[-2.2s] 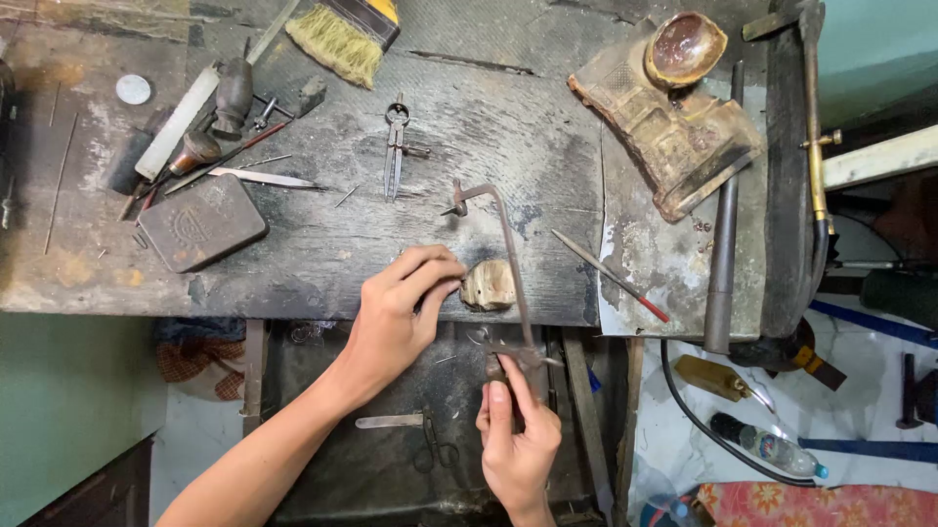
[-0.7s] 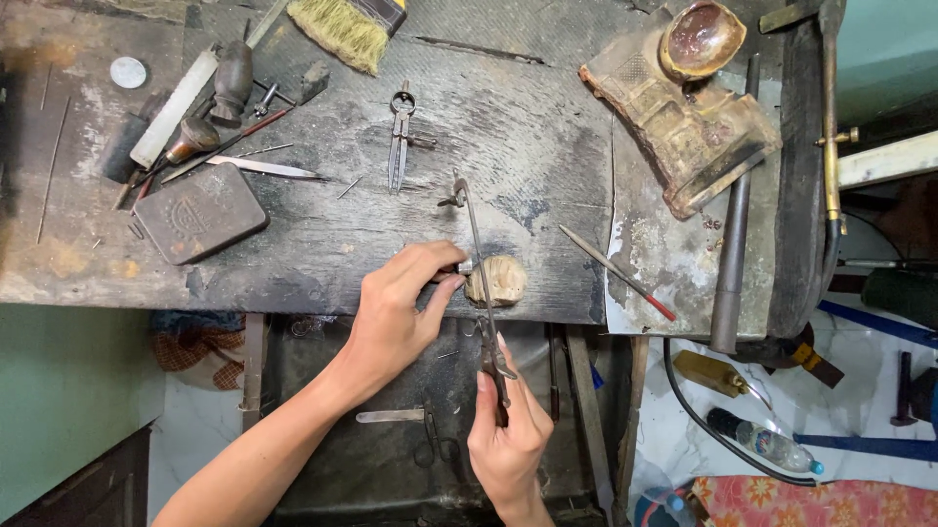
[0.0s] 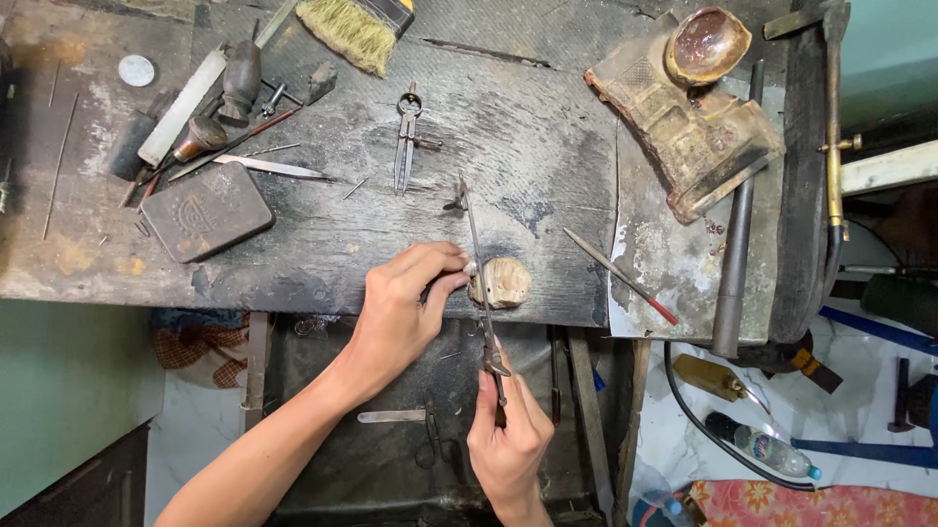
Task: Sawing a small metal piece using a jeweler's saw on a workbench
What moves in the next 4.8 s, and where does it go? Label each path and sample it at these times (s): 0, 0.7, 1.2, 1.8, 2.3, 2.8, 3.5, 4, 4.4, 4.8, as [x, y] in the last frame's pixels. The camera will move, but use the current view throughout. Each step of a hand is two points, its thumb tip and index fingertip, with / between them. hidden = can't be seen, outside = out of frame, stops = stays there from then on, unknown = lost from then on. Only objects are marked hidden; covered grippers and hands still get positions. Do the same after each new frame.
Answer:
jeweler's saw: [485, 300] [483, 300] [489, 321] [492, 308] [502, 326] [491, 275] [500, 288] [494, 287] [488, 308] [492, 303]
right hand: [484, 379]/[492, 355] [483, 377]/[490, 362] [485, 397]/[490, 381] [488, 390]/[491, 359] [497, 411]/[502, 380] [480, 359]/[487, 328] [491, 372]/[497, 341] [483, 367]/[490, 338] [484, 389]/[488, 365] [484, 384]/[489, 354]

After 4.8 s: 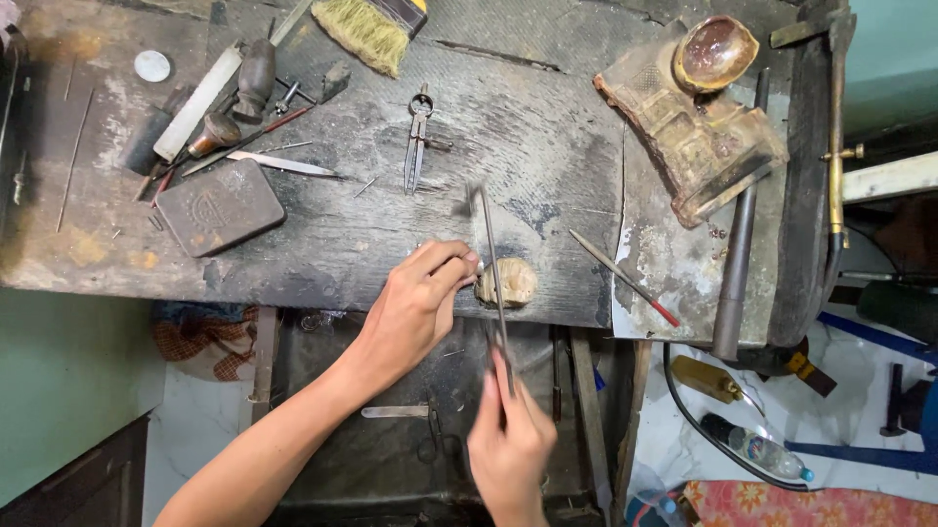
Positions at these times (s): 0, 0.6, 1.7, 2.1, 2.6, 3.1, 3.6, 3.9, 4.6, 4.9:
jeweler's saw: [498, 303] [500, 321] [503, 293] [506, 315] [500, 278] [499, 302] [507, 320] [506, 320] [511, 322] [504, 314]
right hand: [489, 382]/[495, 353] [491, 408]/[498, 378] [494, 373]/[499, 343] [496, 404]/[504, 372] [485, 363]/[494, 332] [486, 386]/[492, 355] [493, 407]/[500, 380] [496, 408]/[502, 378] [504, 415]/[510, 381] [494, 394]/[501, 362]

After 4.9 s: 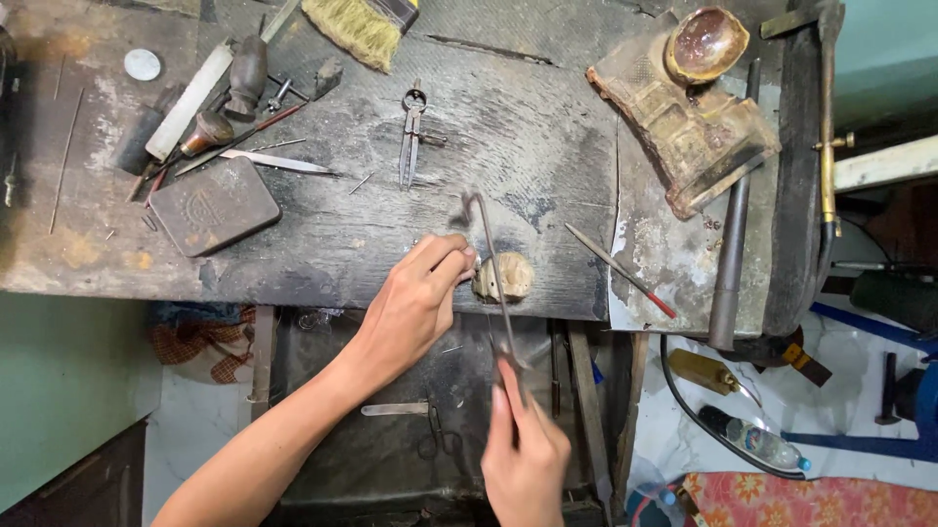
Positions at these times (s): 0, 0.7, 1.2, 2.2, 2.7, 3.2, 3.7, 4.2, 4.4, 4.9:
jeweler's saw: [503, 307] [497, 283] [509, 318] [500, 281] [500, 298] [524, 311] [583, 319] [579, 317] [576, 315] [656, 319]
small silver ring: [476, 261] [477, 265] [477, 261] [477, 260] [476, 259] [475, 259] [467, 261] [460, 255] [454, 258] [463, 266]
left hand: [450, 268]/[469, 265] [455, 268]/[468, 273] [458, 265]/[469, 266] [463, 264]/[468, 263] [456, 263]/[469, 261] [462, 264]/[469, 263] [469, 267]/[473, 254] [471, 269]/[460, 266] [474, 273]/[457, 264] [334, 235]/[334, 178]
right hand: [494, 387]/[500, 355] [486, 366]/[492, 333] [501, 406]/[506, 374] [497, 365]/[499, 333] [496, 387]/[500, 357] [512, 397]/[515, 369] [547, 399]/[557, 380] [547, 400]/[557, 376] [546, 404]/[554, 378] [561, 421]/[582, 376]

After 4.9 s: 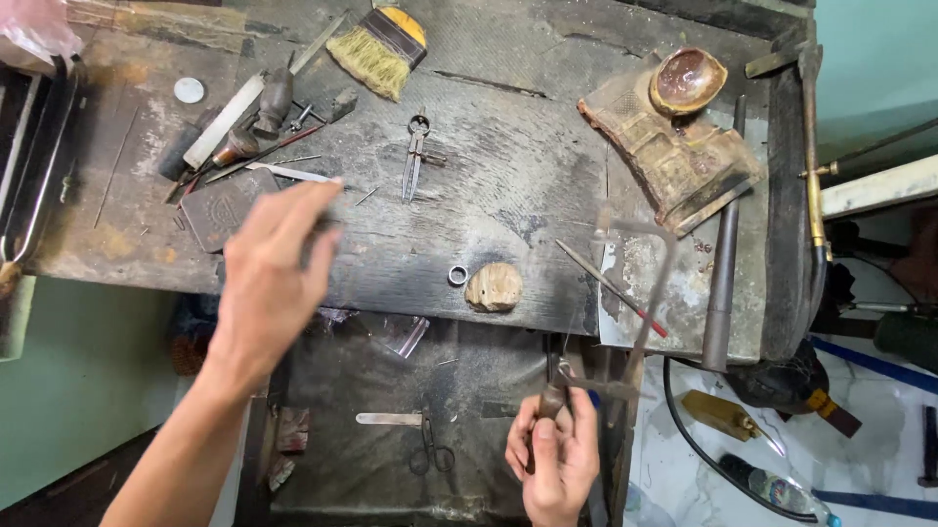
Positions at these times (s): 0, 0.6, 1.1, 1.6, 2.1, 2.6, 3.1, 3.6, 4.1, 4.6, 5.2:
jeweler's saw: [638, 329] [600, 337] [601, 333] [572, 334] [484, 341] [575, 345] [576, 321] [586, 319] [589, 321] [592, 320] [598, 322]
white wax candle stick: [223, 122] [223, 122] [236, 112] [250, 111] [406, 328] [284, 159] [364, 212] stops
left hand: [336, 235]/[338, 183] [201, 127]/[172, 88] [221, 128]/[208, 115] [236, 160]/[224, 132] [394, 316]/[409, 310] [307, 246]/[293, 239] [367, 396]/[370, 352] [378, 390]/[362, 361] [362, 386]/[336, 360] [370, 379]/[381, 365] [417, 385]/[421, 331]
right hand: [544, 427]/[566, 384] [529, 430]/[551, 387] [528, 425]/[548, 386] [507, 429]/[527, 389] [460, 432]/[475, 403] [518, 427]/[540, 392] [517, 406]/[539, 375] [522, 411]/[544, 379] [523, 412]/[542, 386] [526, 412]/[546, 387] [528, 416]/[548, 393]

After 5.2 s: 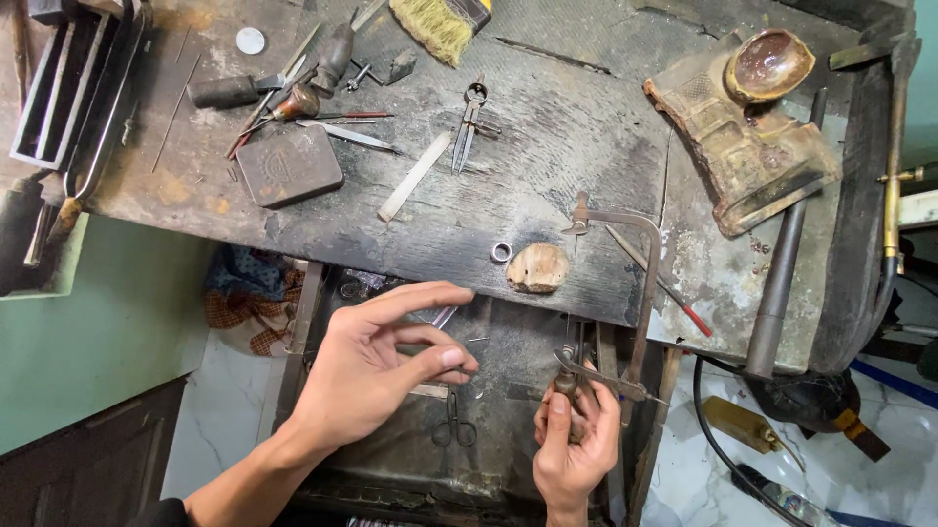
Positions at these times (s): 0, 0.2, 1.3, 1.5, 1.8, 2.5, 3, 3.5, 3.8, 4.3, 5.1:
jeweler's saw: [643, 312] [648, 312] [696, 287] [697, 285] [694, 284] [696, 285] [692, 278] [699, 280] [700, 281] [714, 297] [722, 313]
thin bundle of saw blades: [176, 113] [176, 113] [176, 113] [176, 113] [170, 111] [158, 106] [174, 111] hidden hidden hidden [516, 350]
left hand: [460, 355]/[468, 301] [469, 344]/[472, 287] [465, 334]/[464, 305] [257, 172]/[224, 158] [152, 124]/[116, 80] [169, 130]/[128, 124] [133, 143]/[130, 116] [156, 159]/[120, 89] [127, 143]/[162, 124] [481, 331]/[491, 324] [511, 356]/[506, 340]
right hand: [561, 399]/[583, 379] [561, 402]/[586, 379] [530, 381]/[601, 352] [534, 382]/[606, 350] [532, 381]/[603, 347] [532, 380]/[603, 350] [531, 378]/[599, 344] [538, 377]/[606, 345] [541, 377]/[611, 346] [545, 373]/[611, 349] [542, 387]/[626, 361]

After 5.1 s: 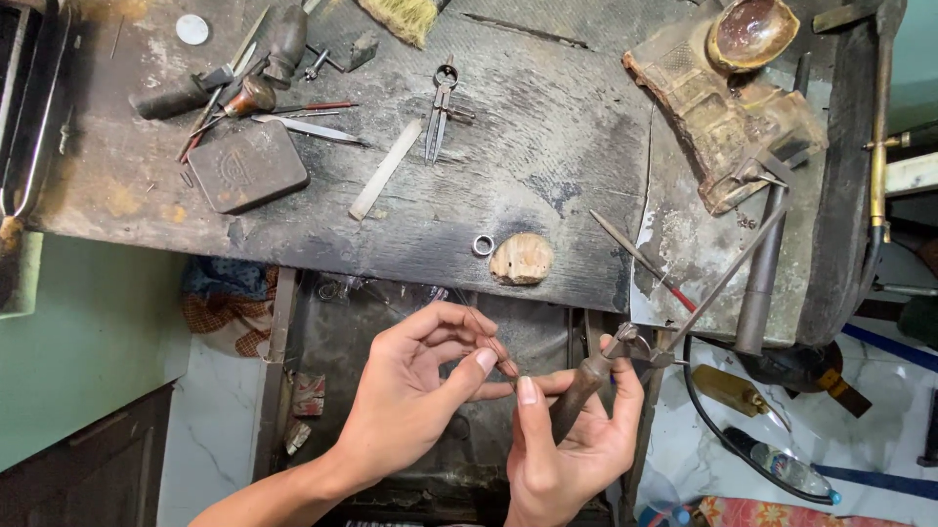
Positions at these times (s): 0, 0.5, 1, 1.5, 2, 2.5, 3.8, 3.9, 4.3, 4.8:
jeweler's saw: [711, 297] [740, 304] [757, 316] [788, 355] [769, 341] [766, 328] [726, 301] [728, 303] [617, 294] [529, 272]
thin bundle of saw blades: [498, 351] [483, 331] [499, 325] [500, 323] [298, 202] [70, 65] [116, 94] stops
left hand: [495, 356]/[489, 340] [490, 353]/[496, 341] [491, 364]/[508, 360] [491, 366]/[510, 365] [349, 278]/[359, 277] [97, 130]/[84, 91] [435, 329]/[440, 305] [461, 284]/[478, 249] [500, 253]/[504, 229] [495, 246]/[495, 228]
right hand: [529, 384]/[614, 350] [527, 383]/[615, 354] [521, 388]/[621, 363] [516, 389]/[622, 381] [543, 386]/[640, 373] [541, 388]/[640, 366] [590, 382]/[637, 337] [583, 386]/[632, 342] [548, 392]/[587, 354] [518, 357]/[521, 333]

